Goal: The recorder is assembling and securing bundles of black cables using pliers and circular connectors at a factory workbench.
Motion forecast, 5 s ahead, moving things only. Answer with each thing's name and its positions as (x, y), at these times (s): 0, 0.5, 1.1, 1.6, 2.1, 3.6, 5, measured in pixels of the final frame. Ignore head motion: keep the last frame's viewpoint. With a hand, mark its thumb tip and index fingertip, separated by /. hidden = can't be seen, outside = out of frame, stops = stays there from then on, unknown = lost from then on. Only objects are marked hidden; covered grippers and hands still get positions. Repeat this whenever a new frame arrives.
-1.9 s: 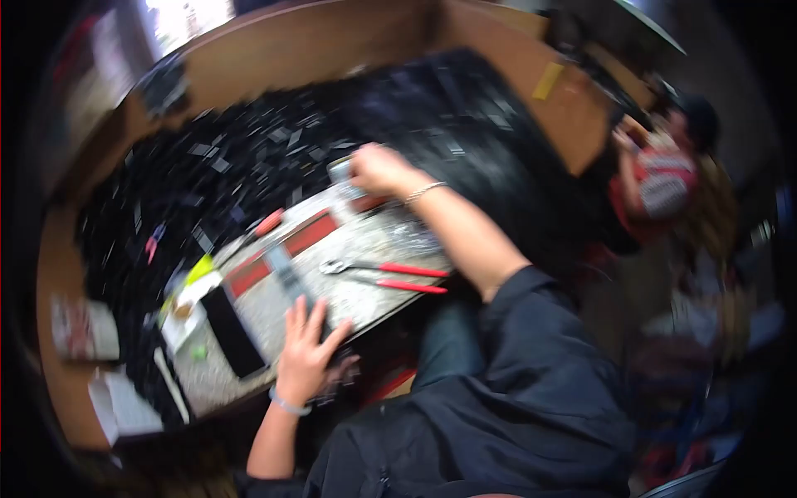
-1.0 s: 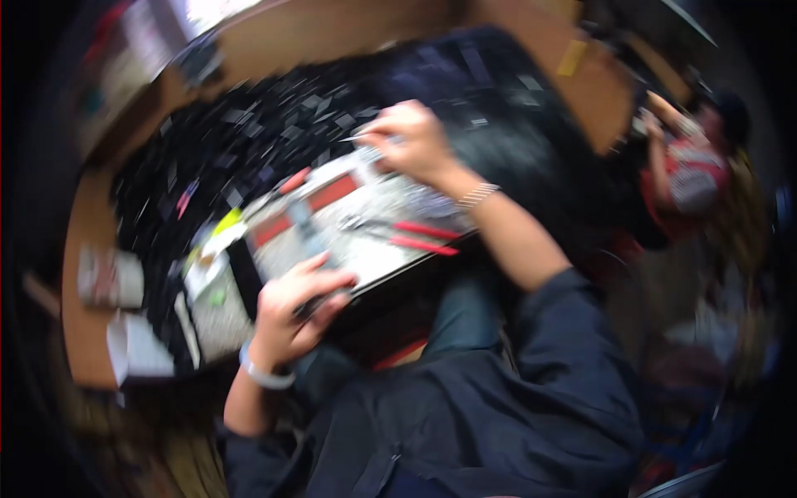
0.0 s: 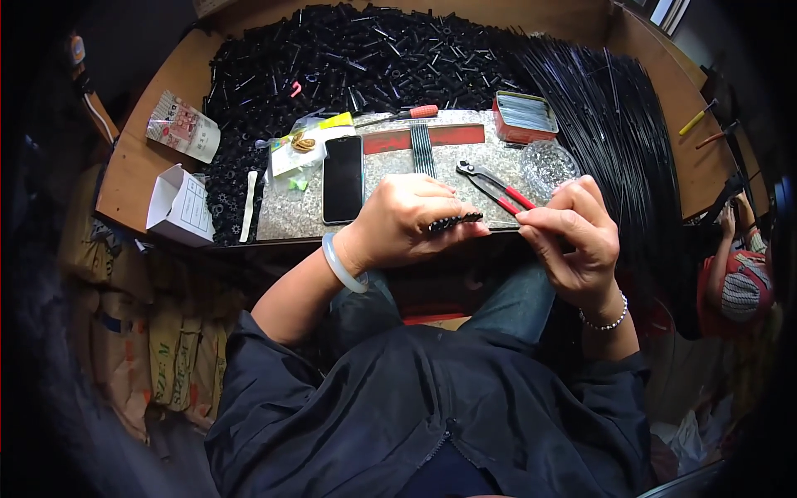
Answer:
bundle of black umbrella ribs: (433, 199) (434, 200) (432, 209) (428, 207) (427, 205) hidden (458, 300)
thin silver wire: (504, 228) (500, 228) (492, 232) (469, 233) (448, 230) hidden (472, 239)
left hand: (470, 234)/(476, 215) (469, 236)/(477, 217) (470, 251)/(474, 223) (462, 242)/(463, 225) (474, 248)/(468, 226) (438, 307)/(432, 272) (363, 95)/(351, 96)
right hand: (523, 229)/(525, 217) (516, 226)/(519, 213) (497, 238)/(492, 221) (478, 253)/(477, 225) (463, 272)/(459, 217) (424, 287)/(424, 277) (459, 240)/(439, 256)

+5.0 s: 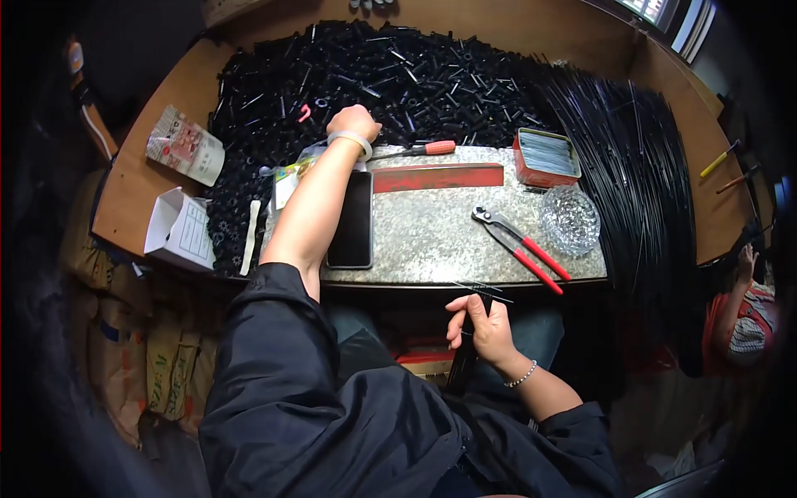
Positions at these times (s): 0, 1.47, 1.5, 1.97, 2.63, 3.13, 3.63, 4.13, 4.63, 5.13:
bundle of black umbrella ribs: (466, 356) (451, 394) (451, 394) (450, 390) stops
thin silver wire: (486, 294) (461, 321) (461, 321) (462, 315) (460, 309) (461, 312) (463, 313) stops
thin silver wire: (478, 286) (467, 314) (467, 314) (469, 307) stops
slim black plastic tube connector: hidden (414, 299) (414, 298) (431, 293) (439, 288) (443, 292) (446, 293) (450, 298) stops
stepped black plastic cap connector: hidden (392, 301) (392, 300) (400, 288) (410, 283) (405, 287) (405, 290) (397, 305) (403, 310) (413, 305)
left hand: (376, 124)/(364, 123) (421, 310)/(434, 310) (424, 308)/(438, 309) (427, 288)/(439, 296) (437, 289)/(452, 281) (441, 296)/(451, 292) (440, 297)/(454, 293) (420, 301)/(448, 293) (445, 324)/(452, 299) (446, 320)/(457, 306)
right hand: (472, 295)/(449, 309) (455, 342)/(443, 335) (454, 342)/(442, 335) (456, 336)/(442, 333) stops

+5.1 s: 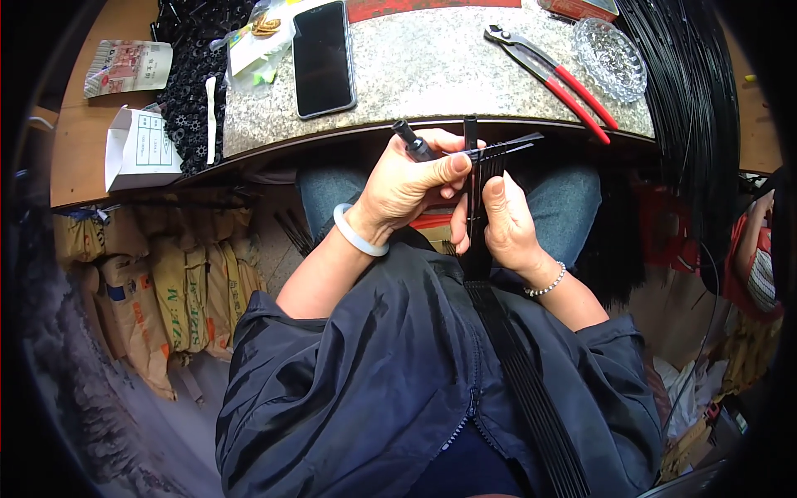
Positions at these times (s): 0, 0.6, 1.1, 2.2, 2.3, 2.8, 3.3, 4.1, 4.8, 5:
bundle of black umbrella ribs: (477, 261) (480, 262) (480, 266) (481, 267) (481, 267) (480, 268) (483, 267) (478, 278) (478, 230) (477, 186)
thin silver wire: (496, 153) (478, 164) (492, 156) (490, 151) (490, 151) (491, 156) (495, 158) (493, 177) (494, 153) hidden
thin silver wire: (501, 146) (486, 151) (491, 148) (503, 156) (504, 156) (509, 160) (512, 158) (519, 166) hidden hidden
stepped black plastic cap connector: (415, 144) (413, 147) (403, 97) (472, 105) (470, 105) (470, 113) (478, 115) (499, 134) (476, 111) (444, 62)
left hand: (464, 161)/(478, 145) (455, 168)/(456, 163) (413, 83)/(431, 74) (466, 113)/(484, 109) (468, 118)/(485, 118) (473, 130)/(484, 133) (483, 159)/(494, 125) (484, 199)/(507, 155) (455, 157)/(489, 147) (422, 102)/(471, 89)
right hand: (500, 176)/(460, 181) (498, 177)/(440, 207) (499, 171)/(461, 220) unknown

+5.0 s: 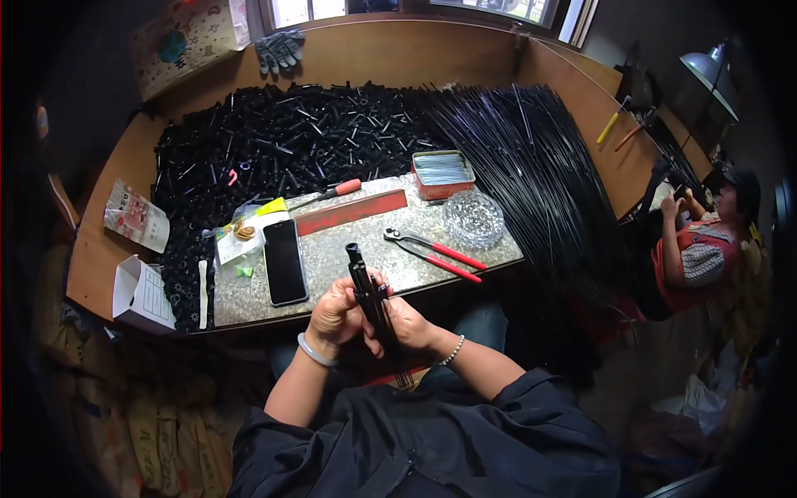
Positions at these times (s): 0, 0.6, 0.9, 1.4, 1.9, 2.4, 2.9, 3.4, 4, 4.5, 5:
bundle of black umbrella ribs: (389, 336) (356, 311) (369, 306) (366, 319) (365, 317) (358, 313) (359, 313) (355, 308) stops
stepped black plastic cap connector: (359, 270) (353, 263) (370, 261) (368, 262) (363, 261) (358, 266) (351, 270) (346, 264) stops
left hand: (349, 295)/(375, 283) (367, 298)/(352, 274) (374, 290)/(364, 268) (368, 296)/(363, 275) (371, 294)/(361, 275) (368, 297)/(358, 276) (361, 298)/(357, 278) (353, 297)/(350, 275) stops
right hand: (383, 298)/(371, 335) (370, 305)/(356, 316) (380, 302)/(378, 295) (379, 302)/(373, 302) (375, 301)/(375, 292) (372, 300)/(369, 298) (370, 302)/(368, 300) (367, 303)/(365, 297) (356, 308)/(359, 304) stops

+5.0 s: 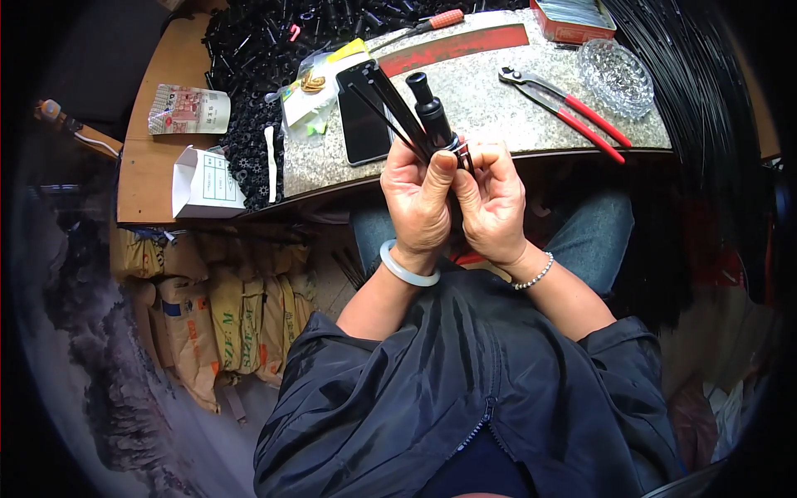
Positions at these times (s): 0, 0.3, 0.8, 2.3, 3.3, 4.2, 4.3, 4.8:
bundle of black umbrella ribs: (447, 172) (444, 171) (443, 177) (445, 177) (445, 182) (450, 187) (451, 185) (429, 178)
thin silver wire: (458, 147) (454, 148) (452, 152) (454, 150) (450, 149) (451, 155) (452, 153) (431, 139)
stepped black plastic cap connector: (431, 112) (428, 110) (420, 112) (422, 115) (416, 119) (425, 124) (425, 123) (392, 110)
left hand: (442, 161)/(436, 127) (436, 160)/(433, 127) (431, 159)/(428, 133) (430, 162)/(429, 122) (426, 168)/(426, 124) (423, 176)/(432, 128) (425, 177)/(433, 128) (446, 185)/(459, 97)
right hand: (448, 172)/(458, 162) (444, 179)/(455, 171) (459, 177)/(457, 164) (461, 171)/(463, 160) (456, 167)/(451, 166) (462, 160)/(458, 167) (463, 162)/(458, 169) (432, 217)/(446, 195)

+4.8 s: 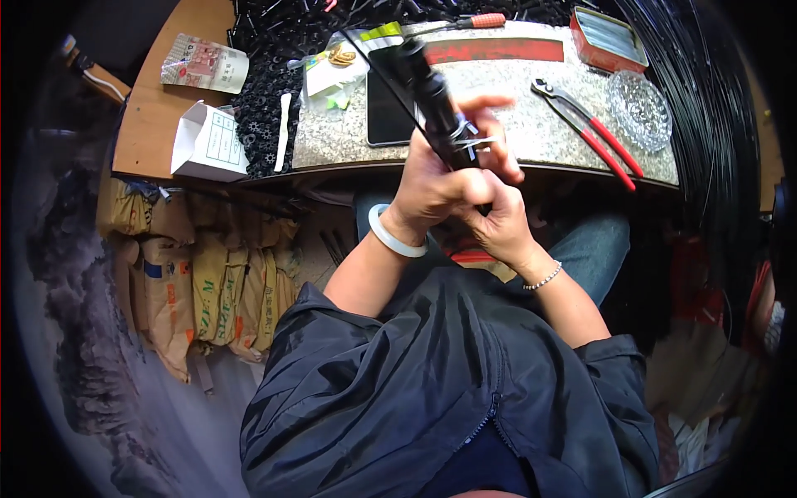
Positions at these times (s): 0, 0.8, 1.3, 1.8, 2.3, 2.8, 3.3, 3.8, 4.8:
red-handled pliers: (587, 128) (587, 128) (587, 128) (578, 110) (544, 173) (528, 215) (527, 254) (536, 225) (580, 138)
bundle of black umbrella ribs: (457, 168) (448, 172) (439, 179) (426, 163) (431, 157) (429, 175) (436, 184) (443, 184) (462, 185)
thin silver wire: (466, 131) (470, 150) (478, 163) (442, 135) (454, 129) (468, 158) (479, 176) (483, 171) (494, 175)
thin silver wire: (473, 144) (477, 165) (480, 178) (447, 147) (461, 140) (465, 174) (465, 184) (467, 181) hidden
stepped black plastic cap connector: (433, 96) (443, 112) (429, 133) (404, 104) (424, 94) (424, 117) (432, 138) (437, 133) (457, 135)
left hand: (488, 176)/(504, 98) (495, 139)/(503, 111) (487, 159)/(502, 127) (475, 135)/(476, 104) (478, 136)/(481, 105) (480, 159)/(498, 128) (483, 173)/(505, 149) (492, 170)/(513, 151) (518, 174)/(526, 143)
right hand: (447, 207)/(463, 188) (486, 175)/(497, 162) (517, 169)/(516, 185) (599, 149)/(607, 148) (588, 221)/(601, 202) (569, 259)/(564, 203) (563, 354)/(535, 315) (570, 270)/(549, 211) (479, 213)/(501, 159)

